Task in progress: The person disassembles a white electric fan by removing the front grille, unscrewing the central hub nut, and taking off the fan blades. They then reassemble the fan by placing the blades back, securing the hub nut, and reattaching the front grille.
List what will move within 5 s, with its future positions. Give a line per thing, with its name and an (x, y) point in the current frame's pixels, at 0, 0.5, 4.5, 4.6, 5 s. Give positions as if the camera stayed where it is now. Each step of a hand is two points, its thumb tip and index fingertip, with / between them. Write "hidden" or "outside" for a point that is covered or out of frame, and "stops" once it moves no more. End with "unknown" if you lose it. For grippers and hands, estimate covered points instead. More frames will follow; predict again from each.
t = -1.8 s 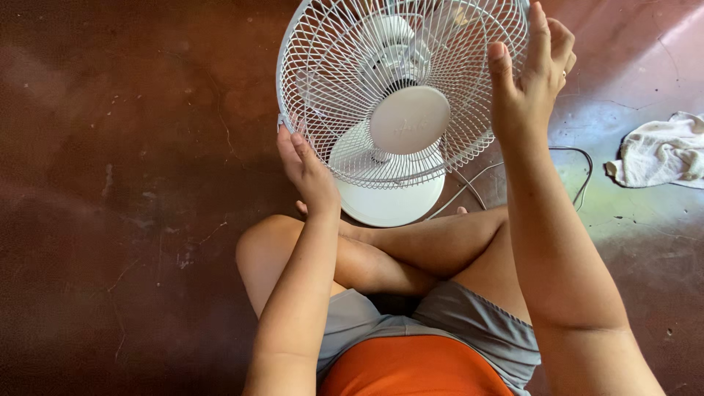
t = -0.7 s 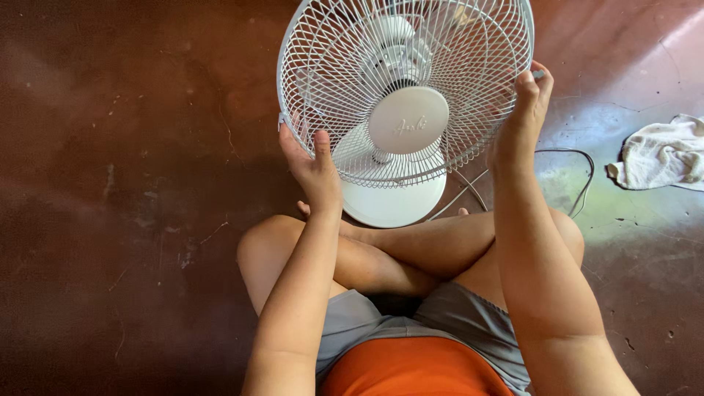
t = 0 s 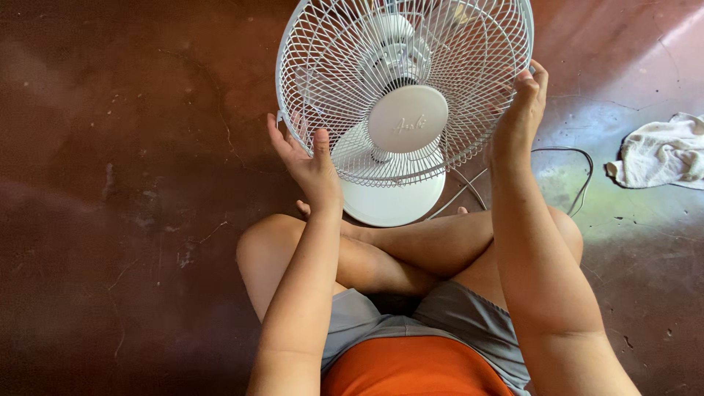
left hand: (320, 131)/(270, 116) (320, 130)/(282, 114) (316, 143)/(295, 122) (305, 130)/(272, 105) (308, 109)/(284, 79)

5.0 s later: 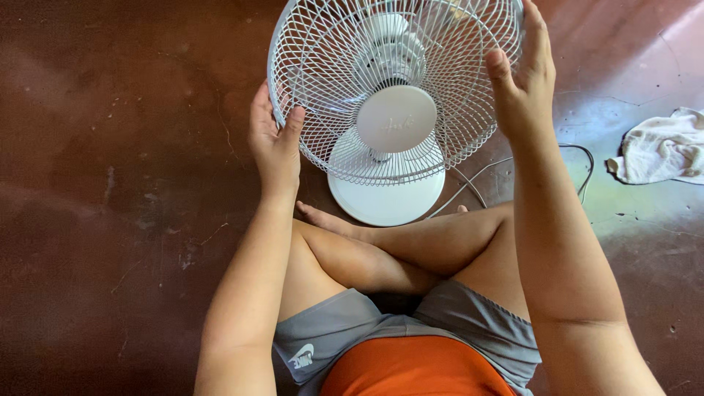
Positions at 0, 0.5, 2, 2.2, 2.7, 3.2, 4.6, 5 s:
left hand: (301, 109)/(277, 78) (284, 147)/(248, 117) (268, 126)/(253, 110) (278, 104)/(260, 85) (302, 106)/(285, 84) (303, 110)/(288, 88) (311, 171)/(300, 161) (412, 190)/(389, 183)
right hand: (491, 58)/(525, 4) (551, 112)/(542, 76) (553, 84)/(516, 82) (544, 59)/(510, 63) (534, 61)/(509, 68) (542, 60)/(514, 54) (534, 55)/(507, 68) (536, 53)/(509, 65)

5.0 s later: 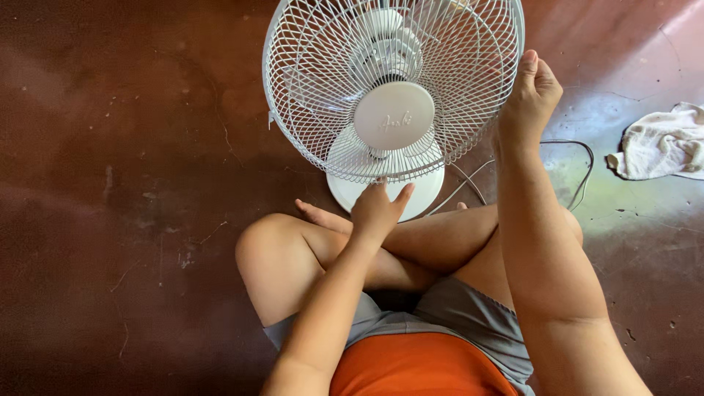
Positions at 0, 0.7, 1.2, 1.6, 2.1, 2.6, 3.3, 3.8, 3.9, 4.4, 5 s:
white front fan grille: (394, 91) (395, 89) (394, 91) (392, 91) (395, 110) (275, 257) (225, 271) (193, 158) (217, 154) (264, 155) (268, 156)
left hand: (410, 189)/(387, 183) (400, 184)/(389, 171) (301, 157)/(280, 141) (289, 121)/(265, 96) (287, 154)/(251, 125) (164, 249)/(188, 205) (121, 301)/(137, 260) (171, 215)/(130, 196) (193, 201)/(165, 184) (242, 195)/(235, 177) (239, 195)/(245, 196)
right hand: (533, 52)/(506, 64) (535, 52)/(506, 67) (534, 58)/(506, 68) (532, 61)/(507, 55) (550, 86)/(519, 78) (435, 244)/(422, 243) (344, 266)/(342, 235) (386, 250)/(378, 239) (390, 247)/(383, 239) (393, 241)/(387, 236) (393, 237)/(388, 234)

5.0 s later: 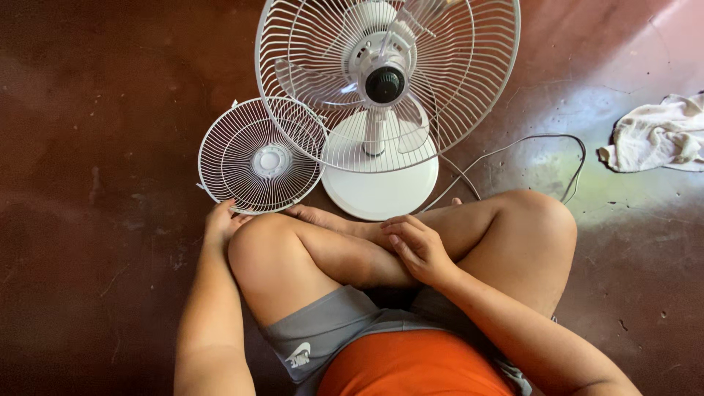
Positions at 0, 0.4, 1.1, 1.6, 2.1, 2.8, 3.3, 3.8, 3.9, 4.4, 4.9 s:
left hand: (235, 196)/(241, 196) (214, 188)/(194, 188) (304, 104)/(302, 105) (308, 102)/(308, 104) stops
right hand: (393, 236)/(387, 233) (399, 230)/(393, 220) (379, 110)/(377, 81) (385, 105)/(386, 78) (369, 91)/(407, 89) (378, 84)/(405, 85) (388, 107)/(389, 83) (372, 91)/(409, 89) (373, 94)/(410, 87) (384, 99)/(401, 85) (378, 108)/(401, 78)

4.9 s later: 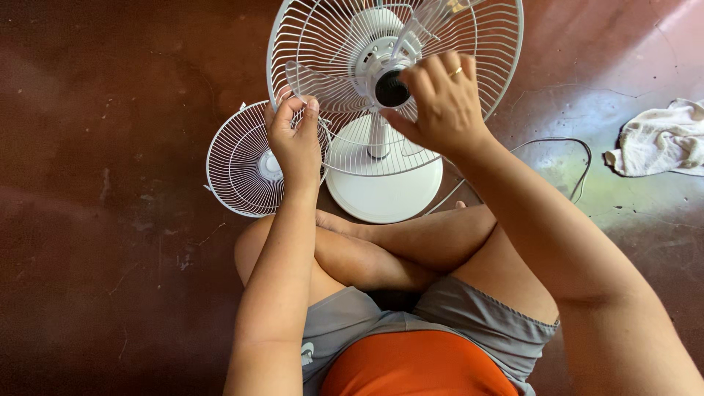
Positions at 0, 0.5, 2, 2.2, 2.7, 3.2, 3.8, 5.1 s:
black hub nut: (393, 88) (392, 87) (379, 158) (361, 223) hidden hidden (374, 201) (374, 201)
left hand: (315, 102)/(315, 104) (314, 101)/(314, 102) (315, 100)/(314, 103) (315, 100)/(315, 104) (315, 100)/(315, 102) (315, 100)/(315, 101) (315, 101)/(314, 100) (294, 94)/(307, 87)
right hand: (383, 108)/(406, 78) (381, 97)/(410, 85) (380, 177)/(394, 157) (368, 238)/(375, 218) (373, 201)/(371, 196) (374, 202)/(374, 195) (405, 162)/(405, 155) (396, 89)/(402, 65)

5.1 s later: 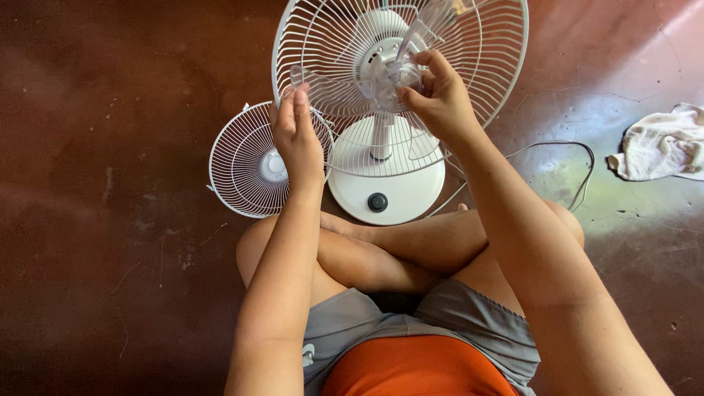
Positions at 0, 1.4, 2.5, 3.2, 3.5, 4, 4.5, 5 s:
clear plastic fan blades: (397, 84) (436, 93) (570, 201) (529, 199) (548, 202) stops
left hand: (298, 94)/(310, 87) (270, 100)/(296, 78) (270, 98)/(301, 82) (270, 97)/(300, 83) (273, 97)/(304, 85) (278, 97)/(301, 83) (276, 97)/(295, 81) (274, 97)/(294, 81)
right hand: (400, 89)/(406, 65) (452, 91)/(452, 72) (579, 205)/(579, 203) (542, 215)/(547, 220) (547, 210)/(555, 217) (490, 138)/(495, 121) (380, 93)/(402, 59) (393, 89)/(383, 61)

